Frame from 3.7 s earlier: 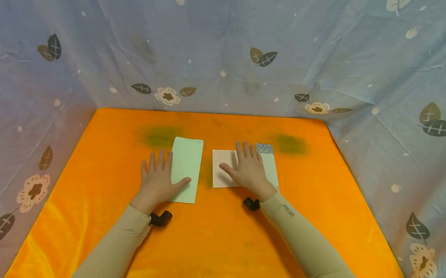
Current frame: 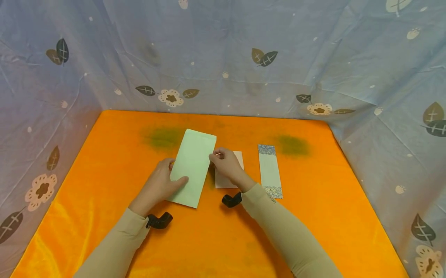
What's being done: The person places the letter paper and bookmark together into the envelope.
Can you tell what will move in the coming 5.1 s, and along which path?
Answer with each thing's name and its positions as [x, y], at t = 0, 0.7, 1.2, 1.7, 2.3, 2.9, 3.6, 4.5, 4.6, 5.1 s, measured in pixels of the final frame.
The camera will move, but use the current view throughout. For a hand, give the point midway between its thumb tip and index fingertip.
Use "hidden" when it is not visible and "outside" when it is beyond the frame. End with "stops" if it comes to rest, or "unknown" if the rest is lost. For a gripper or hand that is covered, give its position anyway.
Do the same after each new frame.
light green envelope: [192, 168] [184, 161] [184, 163] [183, 165] [179, 165] [178, 167] [176, 169] [176, 174] stops
right hand: [211, 157] [204, 157] [204, 160] [211, 157] [214, 153] [212, 157] [208, 162] [222, 155] [226, 152] [234, 155]

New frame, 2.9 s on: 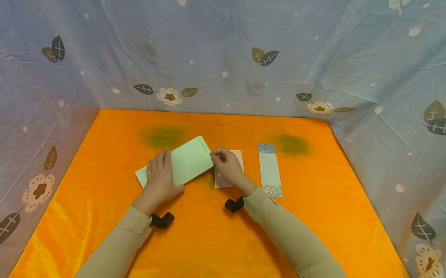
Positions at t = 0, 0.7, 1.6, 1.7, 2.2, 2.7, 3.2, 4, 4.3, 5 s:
light green envelope: [177, 167] [175, 169] [175, 174] stops
right hand: [212, 157] [208, 162] [222, 154] [226, 151] [234, 154] [234, 156] [234, 157] [237, 157] [239, 159] [251, 157]

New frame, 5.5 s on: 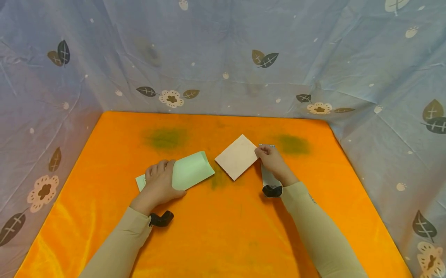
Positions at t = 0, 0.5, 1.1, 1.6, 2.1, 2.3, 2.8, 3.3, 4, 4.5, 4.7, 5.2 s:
folded pale pink letter paper: [238, 158] [236, 149] [229, 148] [228, 148] [227, 150] [226, 150] [225, 152] [224, 152] [220, 154] [216, 156] [214, 156] [213, 157]
right hand: [257, 152] [256, 148] [250, 147] [249, 150] [248, 150] [247, 151] [246, 150] [245, 150] [241, 151] [237, 153] [235, 154] [231, 155]

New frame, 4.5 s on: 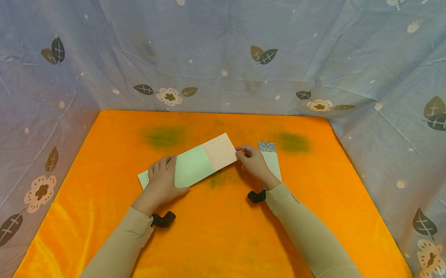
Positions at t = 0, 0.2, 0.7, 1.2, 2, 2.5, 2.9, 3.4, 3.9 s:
right hand: [236, 151] [234, 152] [231, 153] [226, 156] [220, 159] [218, 161] [218, 160] [216, 161] [215, 163]

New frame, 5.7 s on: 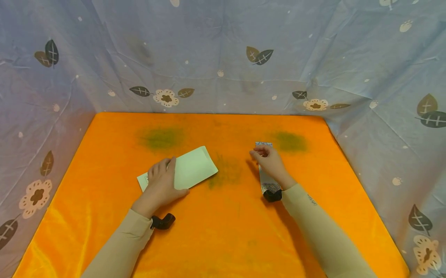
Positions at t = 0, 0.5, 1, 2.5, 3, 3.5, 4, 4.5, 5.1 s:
white bookmark with blue patterned ends: [267, 170] [267, 170] [267, 170] [267, 168] [268, 168] [269, 168] [264, 161] [257, 153] [248, 148]
right hand: [253, 152] [266, 153] [272, 157] [273, 162] [273, 159] [276, 156] [275, 151] [271, 147] [264, 145]

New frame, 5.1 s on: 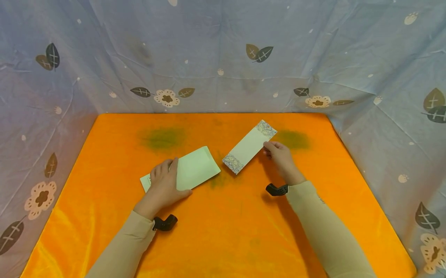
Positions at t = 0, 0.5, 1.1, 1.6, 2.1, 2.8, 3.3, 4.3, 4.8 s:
white bookmark with blue patterned ends: [249, 147] [242, 144] [236, 144] [236, 144] [234, 144] [231, 148] [229, 150] [224, 154] [222, 155]
right hand: [265, 144] [259, 142] [251, 142] [251, 141] [249, 144] [255, 141] [254, 141] [248, 146] [246, 147]

